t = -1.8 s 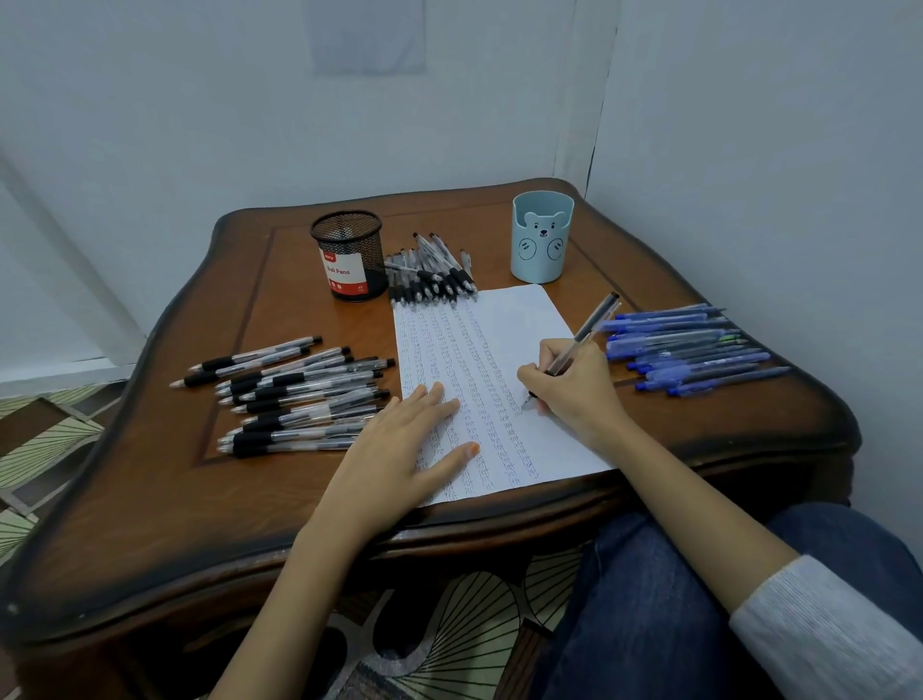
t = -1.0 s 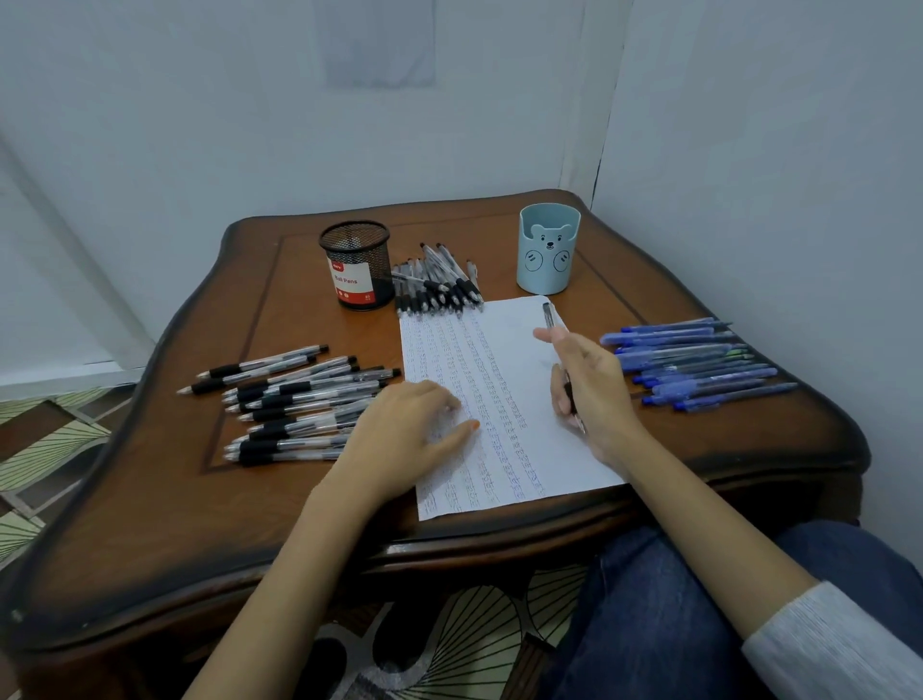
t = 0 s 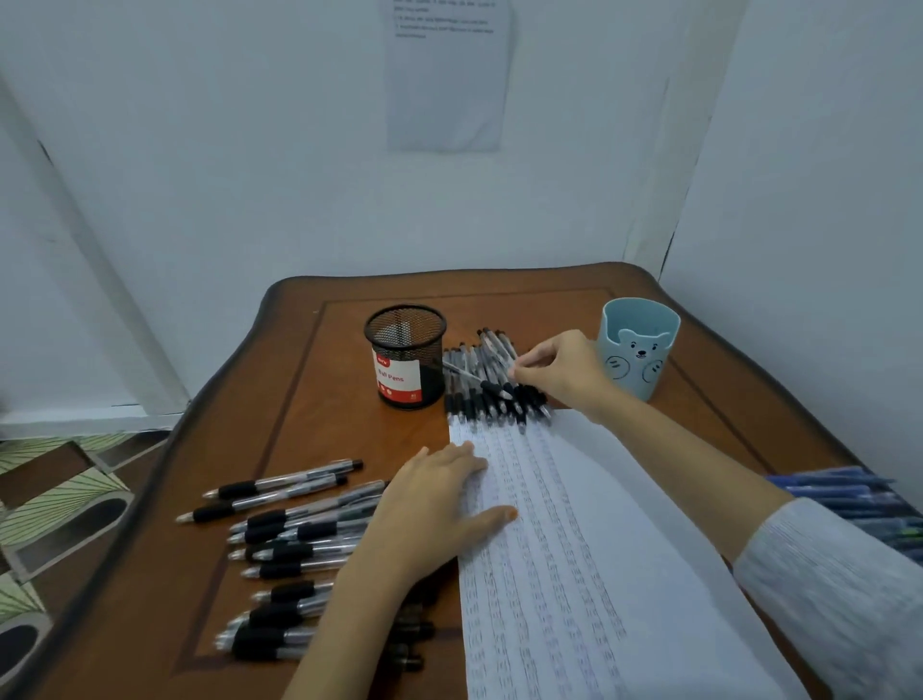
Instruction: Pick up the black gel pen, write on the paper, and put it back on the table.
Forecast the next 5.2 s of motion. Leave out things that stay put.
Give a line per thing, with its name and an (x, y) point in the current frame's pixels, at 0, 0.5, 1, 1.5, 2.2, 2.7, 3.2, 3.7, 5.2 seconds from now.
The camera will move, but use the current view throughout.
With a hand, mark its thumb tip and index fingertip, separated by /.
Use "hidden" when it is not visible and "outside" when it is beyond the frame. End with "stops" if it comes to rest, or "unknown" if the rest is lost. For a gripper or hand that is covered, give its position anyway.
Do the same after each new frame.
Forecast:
black gel pen: hidden hidden hidden (369, 523) (655, 542) (680, 542) (706, 566) (693, 560) (697, 555)
left hand: (519, 504)/(495, 443) (517, 500)/(495, 442) (388, 505)/(387, 478) (343, 578)/(340, 523) (512, 593)/(508, 542) (598, 651)/(568, 554) (602, 658)/(571, 555) stops
right hand: (506, 370)/(510, 367) (516, 368)/(510, 367) (459, 488)/(446, 485) (441, 514)/(444, 524) (656, 450)/(647, 441) (685, 482)/(625, 527) (614, 554)/(660, 602) (626, 564)/(664, 598) (632, 568)/(671, 600)

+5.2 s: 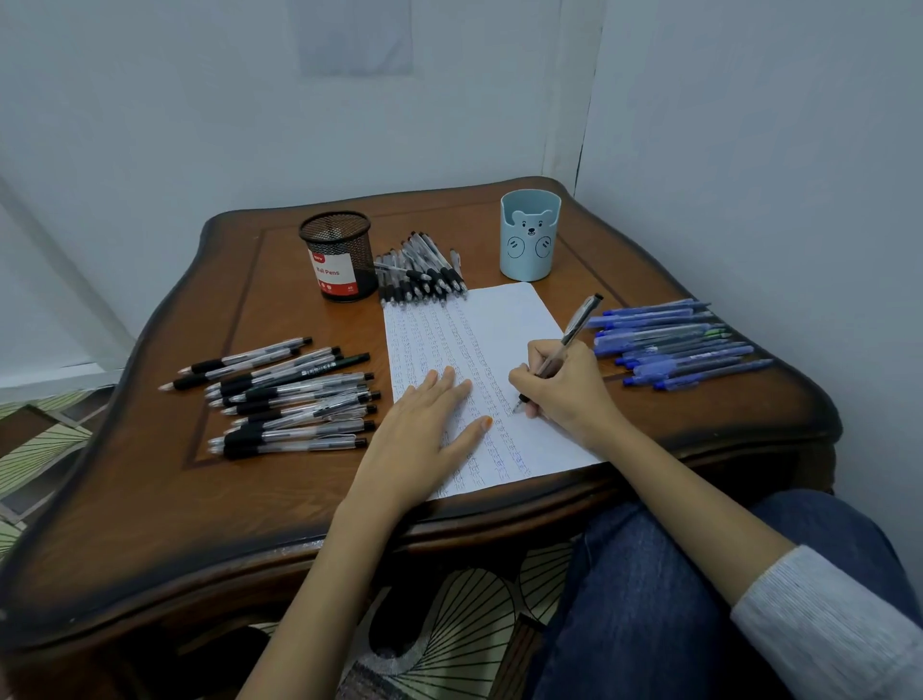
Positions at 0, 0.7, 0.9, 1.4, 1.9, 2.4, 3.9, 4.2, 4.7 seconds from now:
black gel pen: (558, 354) (556, 353) (548, 355) (502, 318) (441, 253) (439, 261) hidden hidden hidden
black gel pen: hidden hidden hidden hidden hidden hidden (391, 327) (513, 334) (561, 329)
left hand: (489, 416)/(472, 368) (482, 411)/(466, 368) (481, 411)/(467, 368) (444, 359)/(426, 333) (439, 349)/(421, 315) (438, 349)/(421, 313) (315, 393)/(307, 357) (360, 393)/(356, 356) (477, 397)/(474, 364)
right hand: (518, 374)/(540, 384) (544, 317)/(517, 335) (540, 322)/(513, 342) (495, 322)/(489, 326) (442, 264)/(447, 257) (438, 255)/(436, 252) (440, 281)/(427, 288) (515, 269)/(502, 259) (557, 304)/(507, 340)

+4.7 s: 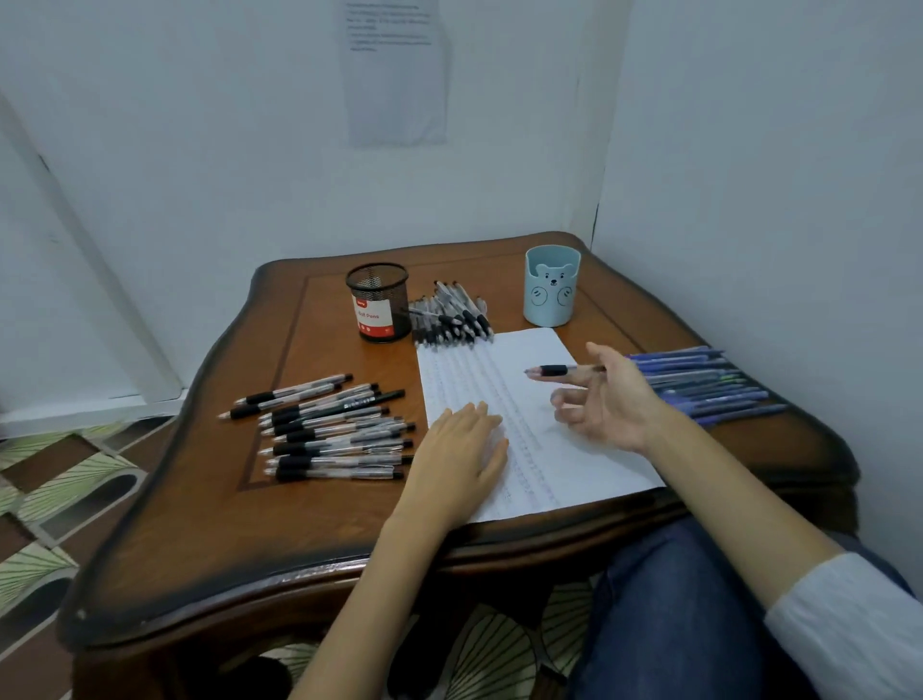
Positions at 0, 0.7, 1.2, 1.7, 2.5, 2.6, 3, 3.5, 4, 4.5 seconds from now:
black gel pen: (584, 371) (591, 394) (582, 398) (584, 398) (587, 397) (587, 396) (593, 394) (576, 395) (516, 348) (457, 306)
left hand: (507, 431)/(503, 401) (510, 445)/(505, 412) (512, 444)/(504, 410) (510, 445)/(506, 411) (510, 445)/(505, 410) (510, 445)/(505, 409) (510, 445)/(503, 410) (497, 432)/(494, 410) (463, 390)/(451, 373) (462, 381)/(453, 360)
right hand: (580, 348)/(533, 380) (534, 395)/(570, 423) (541, 411)/(563, 425) (544, 414)/(569, 425) (548, 414)/(572, 424) (548, 415)/(570, 425) (572, 361)/(564, 381) (570, 368)/(547, 383) (509, 352)/(507, 358) (452, 304)/(458, 301)

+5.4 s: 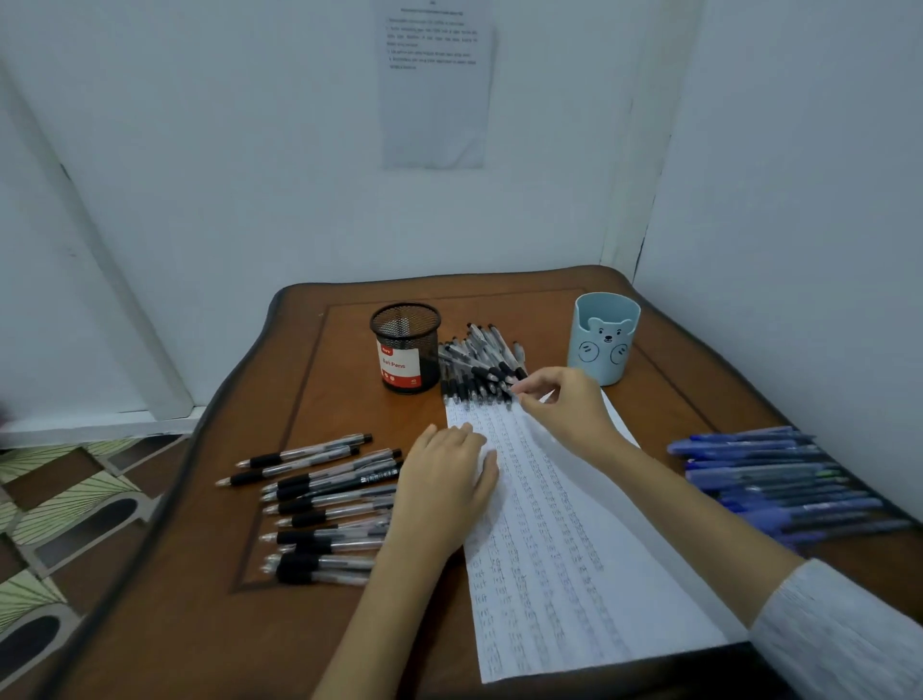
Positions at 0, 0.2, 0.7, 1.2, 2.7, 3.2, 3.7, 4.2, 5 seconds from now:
black gel pen: hidden hidden (365, 515) (486, 476) (672, 509) (661, 511) stops
left hand: (495, 450)/(488, 439) (461, 461)/(460, 435) (377, 518)/(371, 486) (376, 508)/(373, 479) (553, 560)/(544, 509) stops
right hand: (521, 393)/(511, 391) (498, 431)/(490, 429) (431, 506)/(426, 494) (542, 411)/(527, 419) (590, 501)/(640, 541) (604, 516)/(636, 543) (607, 519)/(641, 546) (608, 519)/(644, 545) (649, 461)/(616, 478)

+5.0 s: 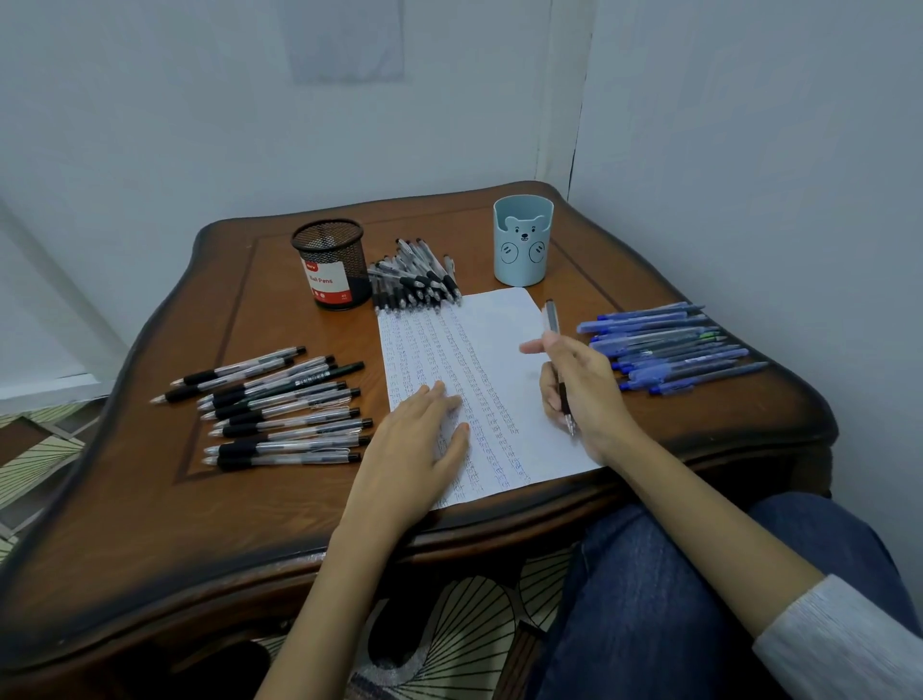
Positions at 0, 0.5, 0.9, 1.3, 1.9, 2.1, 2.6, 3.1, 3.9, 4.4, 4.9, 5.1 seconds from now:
black gel pen: (561, 369) (543, 364) (487, 334) (433, 262) (402, 266) (402, 266) hidden hidden hidden hidden hidden hidden
black gel pen: hidden hidden hidden hidden hidden hidden hidden (296, 422) (570, 359) (588, 357) (564, 371) (561, 371)
left hand: (469, 422)/(463, 385) (464, 415)/(461, 385) (436, 368)/(420, 347) (433, 360)/(420, 332) (432, 359)/(418, 328) (428, 347)/(418, 348) (321, 397)/(319, 373) (302, 406)/(301, 384) (458, 424)/(453, 391) (480, 439)/(470, 397) stops
right hand: (548, 331)/(524, 351) (510, 352)/(512, 351) (489, 346)/(482, 337) (440, 268)/(441, 267) (448, 269)/(438, 269) (460, 299)/(441, 299) (390, 387)/(367, 390) (361, 401)/(360, 406) (549, 287)/(522, 282) (540, 337)/(561, 366) (521, 388)/(549, 402) (520, 388)/(547, 402)

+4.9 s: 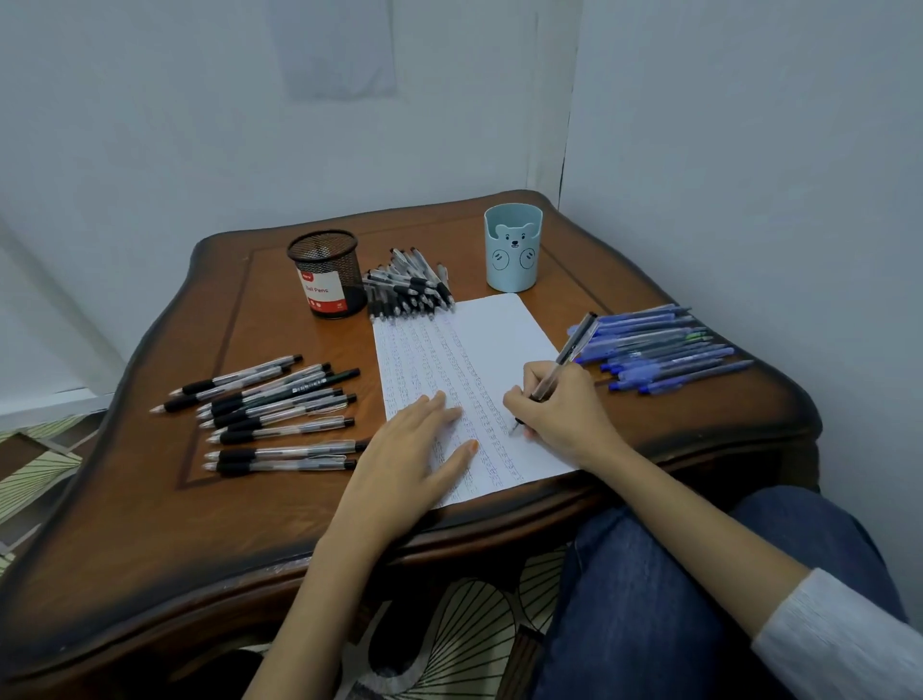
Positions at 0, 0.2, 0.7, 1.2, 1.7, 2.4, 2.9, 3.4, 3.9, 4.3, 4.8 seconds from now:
black gel pen: (554, 372) (552, 373) (553, 372) (555, 373) (557, 370) (548, 385) (532, 392) (519, 380) (448, 282) (418, 275) hidden
left hand: (477, 442)/(464, 401) (478, 443)/(463, 401) (475, 442)/(463, 401) (475, 442)/(465, 400) (474, 443)/(464, 400) (466, 430)/(452, 398) (442, 383)/(432, 364) (438, 372)/(428, 353) (430, 361)/(419, 335) stops
right hand: (513, 391)/(540, 403) (512, 390)/(538, 403) (512, 392)/(537, 407) (514, 394)/(540, 407) (517, 395)/(539, 409) (526, 344)/(508, 353) (509, 353)/(507, 354) (501, 362)/(496, 353) (443, 282)/(445, 277) (408, 261)/(410, 262) (461, 288)/(445, 288)

